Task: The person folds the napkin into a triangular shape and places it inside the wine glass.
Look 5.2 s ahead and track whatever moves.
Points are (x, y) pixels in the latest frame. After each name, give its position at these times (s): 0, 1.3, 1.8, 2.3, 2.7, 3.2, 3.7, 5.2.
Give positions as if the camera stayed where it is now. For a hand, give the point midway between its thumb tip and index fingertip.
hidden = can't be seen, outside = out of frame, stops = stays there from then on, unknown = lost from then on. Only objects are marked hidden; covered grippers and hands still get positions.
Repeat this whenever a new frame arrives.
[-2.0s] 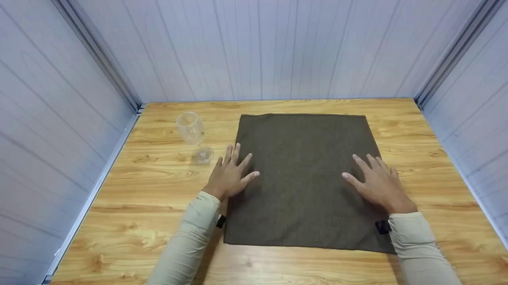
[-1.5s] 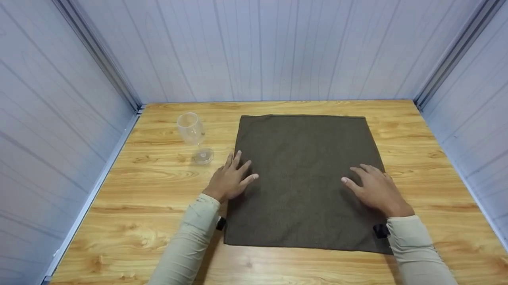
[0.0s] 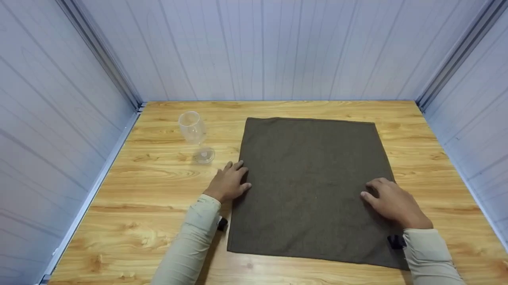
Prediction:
right hand: (362, 189) (363, 167) (363, 162) (364, 153) (364, 151) (365, 150) (366, 145) (363, 141)

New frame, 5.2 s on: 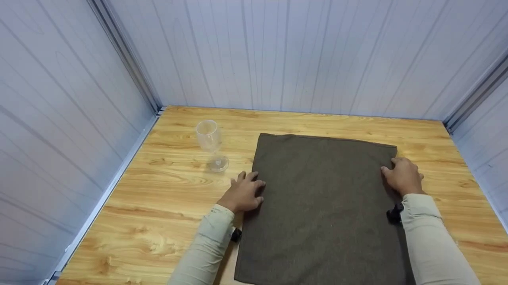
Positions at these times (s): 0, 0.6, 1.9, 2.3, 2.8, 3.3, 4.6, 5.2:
right hand: (384, 161) (386, 151) (389, 147) (391, 147) (382, 149) (366, 157) (339, 177) (333, 181)

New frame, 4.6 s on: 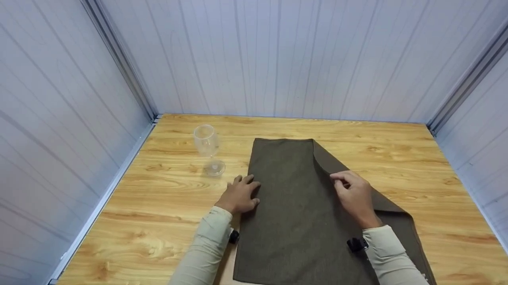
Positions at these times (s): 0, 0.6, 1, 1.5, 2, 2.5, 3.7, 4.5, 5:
dark olive cloth napkin: (321, 211) (320, 212) (320, 212) (320, 214) (320, 215) (319, 215) (324, 214) (334, 205) (334, 205)
right hand: (331, 176) (325, 180) (322, 183) (317, 188) (308, 195) (299, 203) (302, 214) (316, 202) (314, 200)

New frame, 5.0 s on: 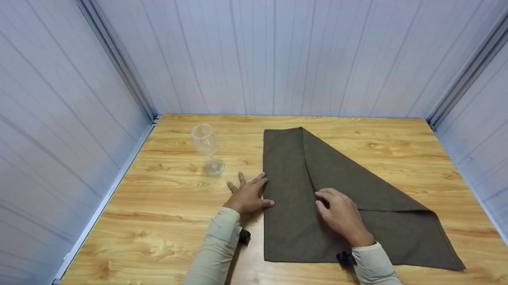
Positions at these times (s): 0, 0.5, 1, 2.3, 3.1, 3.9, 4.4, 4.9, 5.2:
dark olive cloth napkin: (333, 202) (332, 204) (332, 206) (329, 208) (328, 209) stops
right hand: (313, 197) (306, 200) (299, 207) (277, 225) (270, 240) (265, 251) (265, 253) (262, 253) (268, 248)

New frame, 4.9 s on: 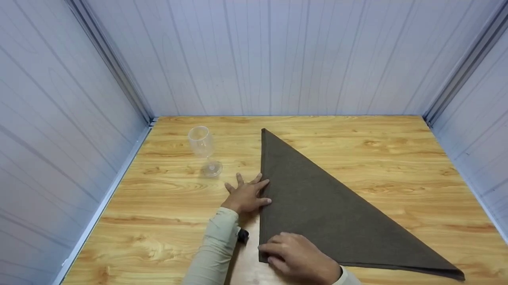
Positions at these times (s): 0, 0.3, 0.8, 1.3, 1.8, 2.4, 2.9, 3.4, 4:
dark olive cloth napkin: (325, 212) (324, 212) (322, 211) (319, 207) (318, 201) (317, 193) (319, 188) (318, 186) (317, 177)
right hand: (261, 254) (267, 248) (288, 229) (312, 221) (316, 216) (323, 208) (326, 204) (331, 211) (332, 207)

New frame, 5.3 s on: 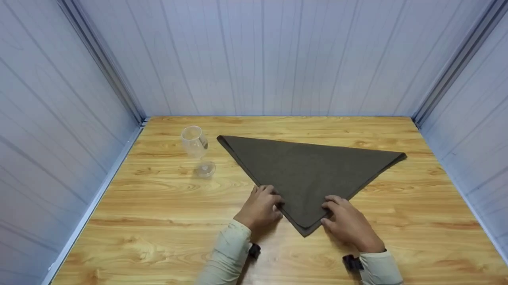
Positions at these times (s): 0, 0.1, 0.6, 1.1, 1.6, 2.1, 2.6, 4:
dark olive cloth napkin: (308, 174) (308, 173) (308, 171) (307, 171) (307, 171) (308, 171) (308, 170) (312, 186)
left hand: (280, 207) (280, 206) (281, 204) (287, 210) (295, 219) (300, 222) (300, 213) (298, 199)
right hand: (319, 212) (319, 211) (315, 217) (310, 223) (309, 221) (310, 216) (310, 211) (319, 207)

